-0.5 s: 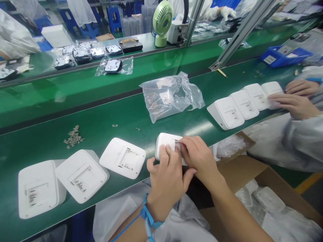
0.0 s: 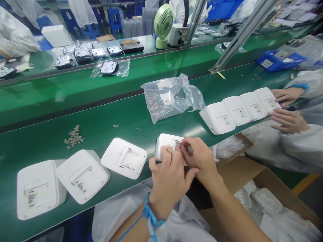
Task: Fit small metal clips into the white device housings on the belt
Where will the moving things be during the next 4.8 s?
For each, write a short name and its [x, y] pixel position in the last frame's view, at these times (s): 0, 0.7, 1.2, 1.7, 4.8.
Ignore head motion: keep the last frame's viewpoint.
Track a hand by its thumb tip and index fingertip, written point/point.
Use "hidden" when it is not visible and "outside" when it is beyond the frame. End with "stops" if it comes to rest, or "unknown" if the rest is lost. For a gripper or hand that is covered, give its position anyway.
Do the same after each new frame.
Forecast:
white device housing: [124, 158] [124, 158] [124, 158] [125, 157] [77, 181]
left hand: [193, 166]/[180, 146] [194, 171]/[178, 149] [192, 172]/[178, 151] [168, 176]/[151, 158] outside
right hand: [183, 144]/[182, 144] [182, 147]/[177, 146] [182, 141]/[176, 138] [180, 141]/[179, 136] unknown

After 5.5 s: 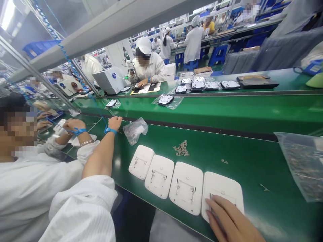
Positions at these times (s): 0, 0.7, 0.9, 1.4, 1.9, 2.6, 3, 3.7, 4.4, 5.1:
handful of small metal clips: [119, 121] [211, 144] [206, 145] [221, 149] [237, 153] [254, 154] [233, 149] [242, 155] [251, 161] [251, 161]
left hand: [124, 119]/[121, 117] [219, 150]/[216, 142] [214, 150]/[212, 142] unknown
right hand: [215, 220]/[206, 206] [273, 192]/[266, 188] [271, 183]/[267, 182] [228, 158]/[225, 160] [271, 159]/[262, 159] [266, 149]/[265, 150] [240, 146]/[237, 148] [243, 163]/[238, 165] outside outside

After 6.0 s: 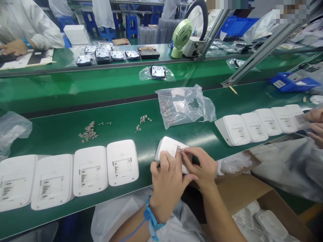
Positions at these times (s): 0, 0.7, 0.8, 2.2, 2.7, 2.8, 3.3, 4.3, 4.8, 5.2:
white device housing: [172, 152] [169, 151] [169, 151] [130, 163] [124, 167] stops
white device housing: [233, 130] [233, 130] [233, 130] [202, 141] [161, 155] [161, 155] [161, 155] [161, 155] [161, 155] [160, 151]
left hand: [195, 175]/[179, 151] [194, 177]/[178, 155] [194, 177]/[178, 155] [143, 172]/[130, 157] [132, 156]/[127, 153] [132, 136]/[132, 137] [136, 131]/[138, 133] [165, 126]/[163, 123] [173, 133]/[173, 134] [160, 159]/[161, 153]
right hand: [184, 152]/[182, 151] [184, 149]/[180, 145] [183, 149]/[180, 146] [186, 154]/[190, 145] [154, 125]/[154, 126] [150, 120]/[151, 120] [149, 123]/[144, 125] unknown

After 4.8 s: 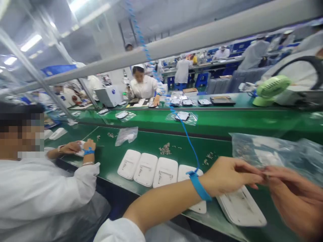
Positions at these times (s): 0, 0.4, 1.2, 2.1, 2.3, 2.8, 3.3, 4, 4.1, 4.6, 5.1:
white device housing: [241, 205] [234, 190] [231, 196] [232, 197] [232, 197] [231, 199] [224, 193] [189, 181] [187, 179] stops
white device housing: outside outside outside outside outside outside outside outside [302, 203] [237, 191] [236, 196]
left hand: [260, 171]/[259, 175] [235, 197]/[236, 192] [254, 221]/[246, 198] [254, 221]/[247, 198] [253, 221]/[246, 198] [250, 220]/[241, 199] [223, 199]/[232, 192] [185, 184]/[197, 180] [190, 182]/[199, 180] [261, 221]/[243, 191] [251, 222]/[241, 196]

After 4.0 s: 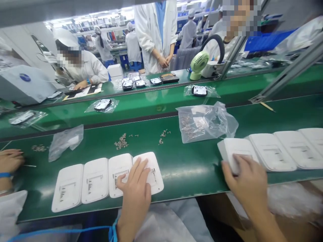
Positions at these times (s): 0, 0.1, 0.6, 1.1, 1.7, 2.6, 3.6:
white device housing: [238, 154] [220, 157] [184, 169] [184, 174] [181, 173] stops
left hand: [144, 180]/[154, 171] [147, 178]/[155, 171] [201, 184]/[189, 164] [196, 188]/[188, 169] [198, 193]/[188, 172] stops
right hand: [226, 162]/[233, 155] [211, 166]/[215, 159] [170, 134]/[168, 135] [196, 162]/[193, 163] [195, 175]/[190, 174] [196, 180]/[189, 176] [193, 171]/[190, 167]

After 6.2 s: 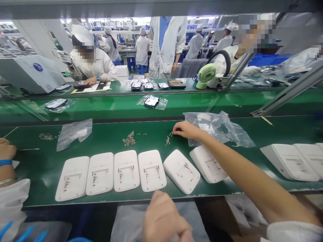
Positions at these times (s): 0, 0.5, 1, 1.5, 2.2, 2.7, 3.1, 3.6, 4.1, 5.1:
white device housing: [208, 163] [208, 163] [208, 163] [213, 158] [224, 168] [222, 167] [222, 167] [223, 167] [217, 168] [210, 167]
right hand: [174, 132]/[173, 134] [178, 129]/[177, 129] [173, 136]/[169, 137] [228, 165]/[227, 163] [234, 168]/[229, 168] [234, 167]/[230, 169] [233, 171]/[228, 170] [236, 168]/[232, 163] [228, 168]/[229, 162] [182, 130]/[182, 132]

